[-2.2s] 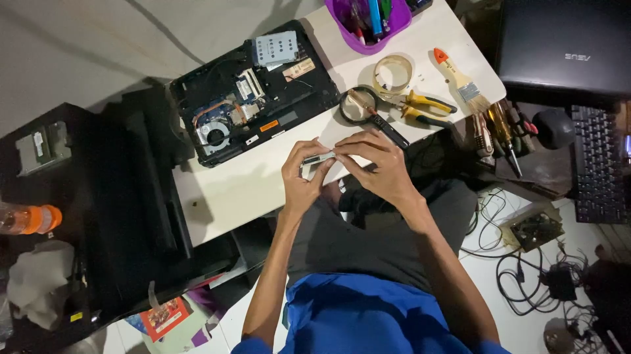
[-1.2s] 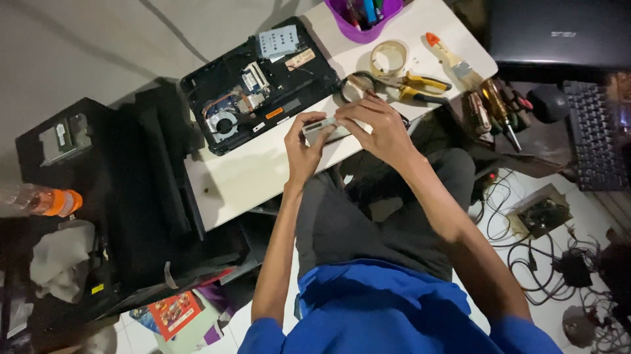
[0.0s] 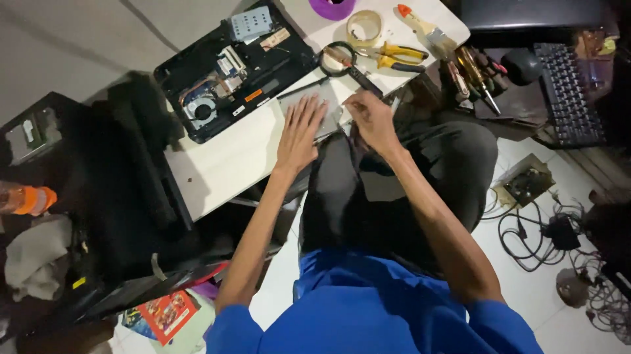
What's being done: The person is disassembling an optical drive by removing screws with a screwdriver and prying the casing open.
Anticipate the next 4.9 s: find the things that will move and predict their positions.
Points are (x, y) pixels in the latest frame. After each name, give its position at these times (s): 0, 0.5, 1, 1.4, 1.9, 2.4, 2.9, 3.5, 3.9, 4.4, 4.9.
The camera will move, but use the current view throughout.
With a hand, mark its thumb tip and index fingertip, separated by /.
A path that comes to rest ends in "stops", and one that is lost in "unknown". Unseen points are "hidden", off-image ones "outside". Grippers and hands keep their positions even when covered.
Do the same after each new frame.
silver optical drive: (312, 110) (314, 115) (316, 106) (320, 102) (318, 100) (311, 103) (306, 103) (306, 103) (308, 102) (314, 99) (322, 97)
left hand: (315, 143)/(326, 102) (313, 141)/(323, 112) (315, 118)/(318, 107) (317, 107)/(318, 100) (318, 106)/(317, 98) (319, 109)/(322, 99) (319, 111)/(318, 99) (322, 113)/(315, 101) (323, 109)/(317, 100) stops
right hand: (347, 108)/(347, 103) (350, 96)/(347, 95) (353, 92)/(350, 91) (356, 92)/(354, 90) (349, 85)/(347, 80) (317, 100)/(317, 99) (315, 101)/(310, 97) (315, 102)/(310, 97) (319, 99)/(315, 95) (323, 99)/(318, 97) (330, 100)/(323, 84)

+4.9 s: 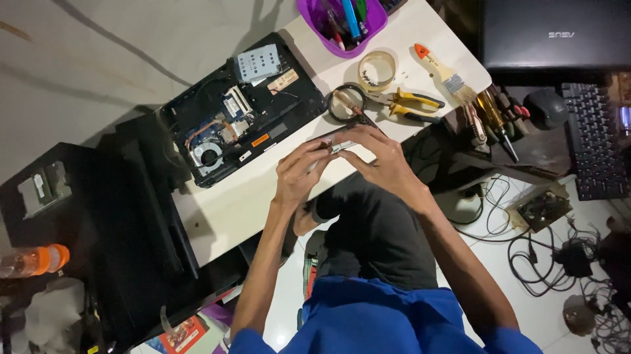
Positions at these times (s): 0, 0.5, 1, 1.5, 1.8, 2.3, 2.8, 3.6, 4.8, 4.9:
right hand: (342, 150)/(335, 135) (339, 153)/(333, 145) (339, 151)/(334, 147) (339, 151)/(333, 146) (340, 153)/(333, 147) (338, 155)/(333, 148) (336, 154)/(333, 152) (336, 154)/(333, 152) (334, 154)/(334, 143) (333, 153)/(334, 146)

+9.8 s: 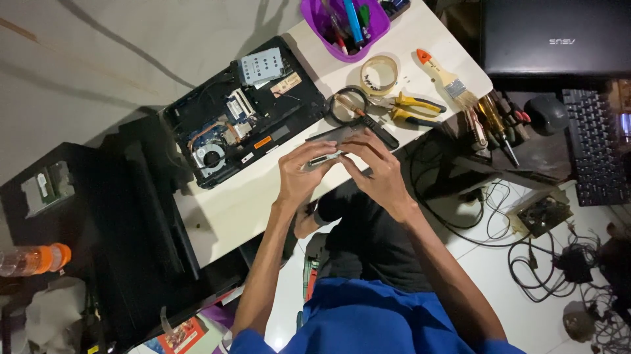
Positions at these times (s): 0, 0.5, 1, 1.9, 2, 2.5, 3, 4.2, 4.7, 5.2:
left hand: (341, 157)/(337, 150) (339, 155)/(337, 147) (336, 154)/(331, 144) (333, 153)/(325, 144) (333, 153)/(326, 144) (335, 153)/(327, 144) (336, 156)/(330, 145) stops
right hand: (339, 155)/(338, 146) (339, 153)/(337, 150) (350, 148)/(350, 154) (341, 154)/(333, 141) (345, 149)/(333, 141) (338, 152)/(324, 146) (330, 155)/(325, 151) (338, 152)/(332, 147) stops

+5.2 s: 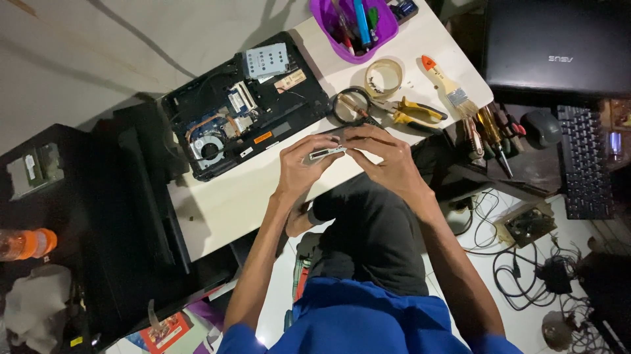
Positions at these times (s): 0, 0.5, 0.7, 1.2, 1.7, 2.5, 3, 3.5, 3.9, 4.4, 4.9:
right hand: (348, 149)/(342, 145) (349, 148)/(343, 145) (350, 149)/(345, 147) (351, 148)/(348, 146) (353, 148)/(348, 145) (352, 149)/(349, 148) (352, 149)/(349, 145) (353, 149)/(348, 145) (350, 150)/(347, 144) (348, 144)/(349, 143) (357, 136)/(353, 128)

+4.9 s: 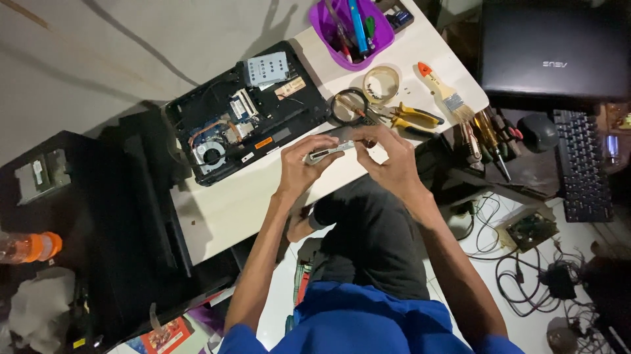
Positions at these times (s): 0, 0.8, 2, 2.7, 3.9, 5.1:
small brown-handled screwdriver: (351, 106) (351, 106) (351, 106) (351, 106) (351, 106) (458, 85)
left hand: (341, 152)/(337, 144) (339, 152)/(335, 144) (338, 152)/(334, 145) (341, 151)/(337, 150) (334, 154)/(326, 150) (326, 135)/(319, 130)
right hand: (355, 141)/(350, 133) (344, 149)/(339, 138) (337, 151)/(339, 149) (347, 150)/(341, 145) (411, 140)/(412, 133) (427, 114)/(435, 107)

